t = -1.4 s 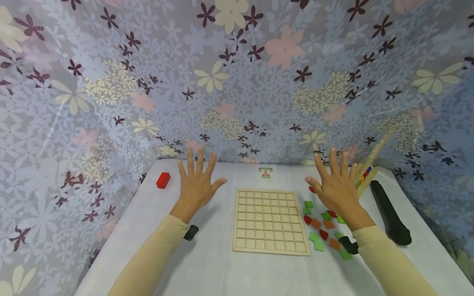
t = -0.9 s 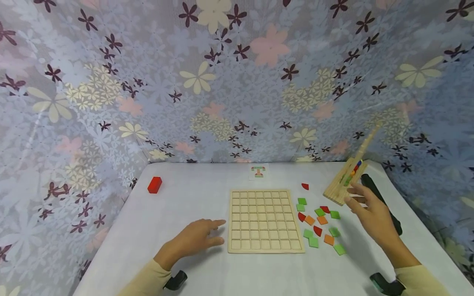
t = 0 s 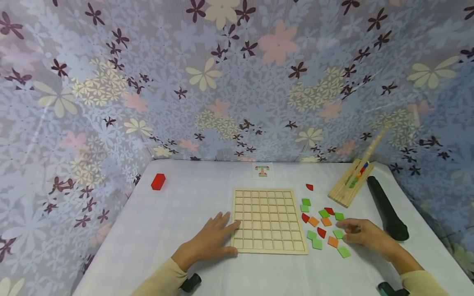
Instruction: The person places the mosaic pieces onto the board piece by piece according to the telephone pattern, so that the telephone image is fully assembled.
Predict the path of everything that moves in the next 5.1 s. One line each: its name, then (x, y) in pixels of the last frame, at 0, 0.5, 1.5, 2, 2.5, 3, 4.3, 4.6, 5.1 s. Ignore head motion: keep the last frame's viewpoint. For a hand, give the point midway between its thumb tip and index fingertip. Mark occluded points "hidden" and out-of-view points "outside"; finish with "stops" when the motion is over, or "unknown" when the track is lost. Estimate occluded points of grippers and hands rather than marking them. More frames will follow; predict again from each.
green square tile: (338, 234) (339, 233) (290, 206) (282, 208) stops
red quarter-circle tile: (330, 210) (330, 210) (330, 210) (330, 210) (330, 210) (330, 210) (337, 203) (340, 200) (333, 196)
right hand: (343, 230) (342, 232) (296, 205) (288, 208) (289, 207) (324, 184) (342, 206) (342, 200) (340, 196)

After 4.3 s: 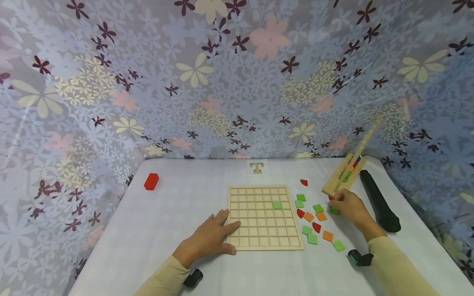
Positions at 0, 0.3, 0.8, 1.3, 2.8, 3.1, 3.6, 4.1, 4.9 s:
red quarter-circle tile: (331, 197) (334, 195) (327, 191) (320, 186) (275, 195) stops
right hand: (336, 201) (336, 195) (334, 191) (322, 184) (278, 195) (281, 194) (285, 193) (324, 185) (339, 210)

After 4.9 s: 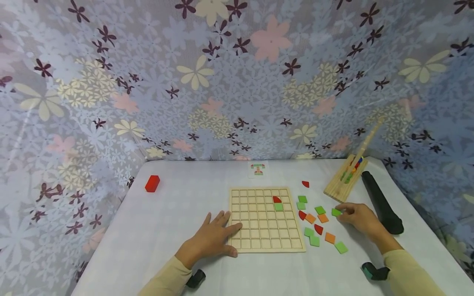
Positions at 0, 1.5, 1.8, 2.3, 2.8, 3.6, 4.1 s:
green square tile: (336, 212) (328, 202) (310, 195) (278, 193) (269, 199) stops
right hand: (341, 212) (330, 199) (314, 194) (284, 192) (274, 197) (283, 186) (315, 192)

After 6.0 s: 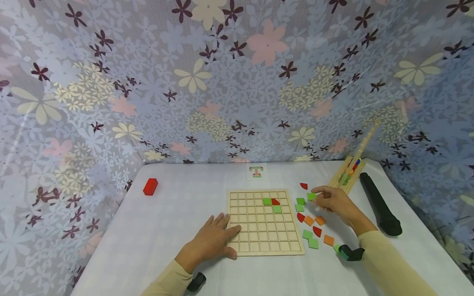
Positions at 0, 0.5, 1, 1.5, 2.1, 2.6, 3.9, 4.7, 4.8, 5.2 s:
green square tile: (312, 197) (286, 189) (264, 198) (258, 201) stops
green square tile: (301, 201) (301, 201) (301, 201) (301, 201) (301, 201) (301, 201) (304, 192) (276, 186) (271, 185) (257, 188)
right hand: (316, 194) (292, 189) (270, 197) (264, 201) (291, 188) (307, 197) (305, 191) (281, 184) (276, 184) (263, 187)

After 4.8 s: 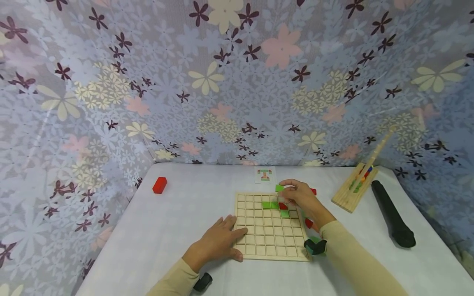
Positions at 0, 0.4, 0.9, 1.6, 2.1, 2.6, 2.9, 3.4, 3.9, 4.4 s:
green square tile: (279, 188) (265, 191) (261, 194) (258, 205) stops
red quarter-circle tile: (314, 192) (314, 192) (314, 192) (314, 192) (314, 192) (314, 192) (312, 190) (311, 190) (305, 185) (298, 180)
right hand: (284, 188) (271, 190) (266, 194) (262, 205) (282, 188) (319, 182) (319, 189) (316, 190) (311, 186) (300, 181)

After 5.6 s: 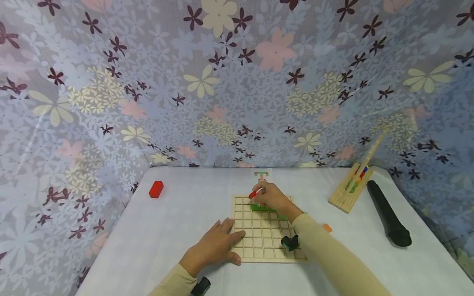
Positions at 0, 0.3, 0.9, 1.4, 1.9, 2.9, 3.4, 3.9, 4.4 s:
red quarter-circle tile: (253, 195) (248, 206) stops
green square tile: (304, 215) (304, 215) (304, 215) (304, 215) (304, 215) (304, 215) (304, 216) (312, 203) (302, 195)
right hand: (257, 195) (252, 205) (253, 206) (277, 205) (312, 211) (314, 210) (310, 216) (313, 203) (306, 193)

